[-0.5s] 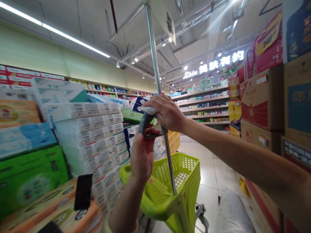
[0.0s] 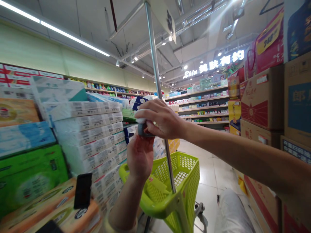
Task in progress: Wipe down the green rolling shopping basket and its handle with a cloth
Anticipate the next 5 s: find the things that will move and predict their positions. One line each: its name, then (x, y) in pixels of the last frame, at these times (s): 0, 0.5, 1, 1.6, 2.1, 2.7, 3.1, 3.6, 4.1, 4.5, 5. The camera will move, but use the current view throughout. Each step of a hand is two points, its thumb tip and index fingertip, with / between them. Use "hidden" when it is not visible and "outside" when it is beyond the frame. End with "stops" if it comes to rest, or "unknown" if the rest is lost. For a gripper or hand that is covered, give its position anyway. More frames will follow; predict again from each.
green shopping cart with metal pole and grey handle: (168, 183) (168, 183) (168, 182) (168, 182) (169, 180) (169, 179) (168, 183) (168, 177) stops
small white cloth: (141, 120) (138, 124) (136, 129) (144, 137) (177, 107) (167, 128) (162, 147) (162, 177) (173, 177) (168, 185) (165, 192)
left hand: (136, 133)/(147, 130) (133, 134)/(146, 130) (135, 132)/(145, 128) (141, 130)/(146, 124) (149, 128)/(148, 123) (147, 129)/(145, 122) (140, 130)/(139, 123) (155, 162)/(153, 155) (163, 170)/(165, 165) (164, 172)/(165, 165) (161, 174)/(161, 167)
right hand: (147, 123)/(135, 121) (145, 128)/(134, 128) (146, 132)/(135, 131) (155, 147)/(142, 148) (179, 113)/(172, 107) (165, 123)/(166, 122) (161, 144)/(158, 139) (160, 176)/(156, 170) (177, 178)/(173, 170) (172, 189)/(166, 179) (170, 194)/(163, 185)

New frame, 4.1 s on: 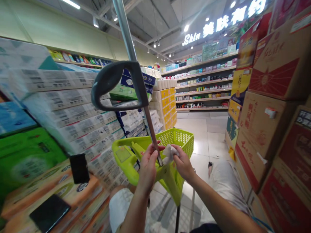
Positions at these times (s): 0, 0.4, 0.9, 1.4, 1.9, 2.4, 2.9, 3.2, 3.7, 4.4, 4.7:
small white cloth: (169, 154) (163, 162) (160, 169) (162, 167) (166, 164) (162, 166) (164, 164) (162, 163) (157, 164) (155, 164) (163, 160)
left hand: (157, 150)/(160, 144) (158, 152)/(158, 144) (154, 155)/(154, 147) (150, 158)/(150, 149) (150, 159)/(149, 149) (150, 159)/(149, 149) (150, 158)/(148, 148) (148, 156)/(147, 147) (147, 155)/(145, 145) (145, 158)/(139, 143) (158, 173)/(157, 155)
right hand: (172, 155)/(168, 147) (167, 165)/(160, 157) (165, 170)/(157, 163) (166, 170)/(158, 165) (167, 169)/(160, 164) (165, 172)/(157, 167) (167, 170)/(159, 165) (166, 169)/(158, 164) (162, 169)/(153, 164) (160, 169)/(152, 164) (166, 164)/(159, 159)

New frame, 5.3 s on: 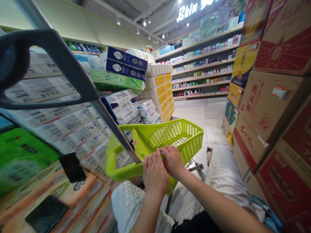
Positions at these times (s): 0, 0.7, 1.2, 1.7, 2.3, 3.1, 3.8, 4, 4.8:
small white cloth: (162, 153) (149, 159) (141, 162) (144, 163) (148, 161) (155, 167) (168, 156) (159, 159) (167, 156)
left hand: (160, 166)/(160, 148) (143, 170)/(133, 159) (138, 164)/(124, 158) (136, 170)/(125, 160) (133, 170)/(126, 160) (152, 173)/(146, 157) (153, 170)/(154, 156) stops
right hand: (167, 155)/(160, 152) (154, 165)/(147, 150) (143, 169)/(140, 146) (136, 169)/(132, 171) (150, 163)/(147, 160) (154, 168)/(149, 162) (171, 160)/(165, 155) (164, 163)/(159, 157) (170, 160)/(165, 155)

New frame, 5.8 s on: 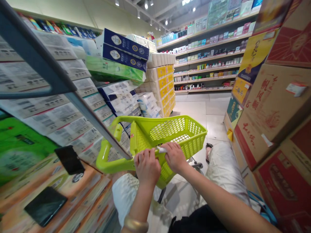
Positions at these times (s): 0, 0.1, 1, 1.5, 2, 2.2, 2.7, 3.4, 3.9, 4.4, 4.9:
green shopping cart with metal pole and grey handle: (160, 144) (161, 142) (162, 131) (161, 130) (154, 133) (155, 133) (160, 141) (165, 144) (168, 143) stops
small white cloth: (162, 150) (168, 146) (150, 145) (158, 144) (148, 146) (162, 145) (168, 149) (171, 152) (175, 151) (171, 152) (170, 154)
left hand: (153, 158)/(154, 150) (153, 156)/(154, 148) (149, 147)/(148, 142) (148, 149)/(149, 140) (143, 148)/(144, 139) (144, 149)/(146, 142) (145, 155)/(147, 148) (150, 158)/(151, 150) stops
right hand: (167, 153)/(161, 148) (171, 149)/(166, 145) (155, 149)/(148, 143) (163, 147)/(156, 141) (153, 149)/(148, 143) (164, 148)/(159, 143) (171, 152)/(166, 147) (172, 154)/(168, 149) (178, 153)/(173, 149) (174, 155)/(168, 150) (175, 157)/(169, 151)

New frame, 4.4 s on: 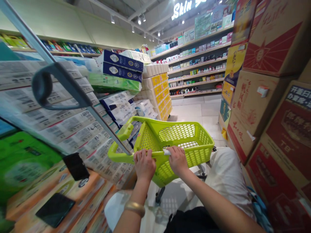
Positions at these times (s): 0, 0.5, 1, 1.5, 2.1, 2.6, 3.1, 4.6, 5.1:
green shopping cart with metal pole and grey handle: (164, 145) (166, 145) (164, 145) (164, 144) (162, 144) (160, 144) (157, 145) stops
small white cloth: (167, 152) (167, 154) (165, 153) (162, 152) (165, 151) (165, 152) (169, 152) (180, 150) (166, 153)
left hand: (151, 158)/(151, 152) (150, 159)/(151, 152) (150, 158)/(151, 152) (148, 157)/(149, 151) (156, 159)/(158, 145) (157, 159)/(157, 151) stops
right hand: (170, 155)/(165, 150) (171, 157)/(165, 151) (168, 156)/(164, 152) (167, 154)/(163, 151) (171, 153)/(166, 150) (170, 154)/(166, 151) (174, 154)/(170, 150) (184, 152)/(179, 148) (172, 154)/(167, 150)

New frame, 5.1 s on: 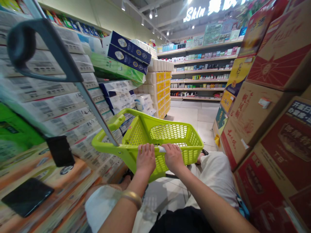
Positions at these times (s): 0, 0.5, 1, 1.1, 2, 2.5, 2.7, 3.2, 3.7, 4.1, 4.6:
small white cloth: (162, 150) (162, 148) (161, 148) (161, 148) (178, 147) (177, 147) (159, 148) (171, 148) (178, 148) (166, 149) (165, 149)
right hand: (168, 152)/(163, 147) (168, 152)/(163, 146) (167, 151)/(162, 146) (168, 151)/(162, 147) (180, 149)/(176, 146) (179, 149)/(175, 146) (165, 150)/(161, 147) (174, 149)/(170, 147) (181, 150)/(176, 146) (171, 152)/(166, 147) (170, 151)/(166, 147)

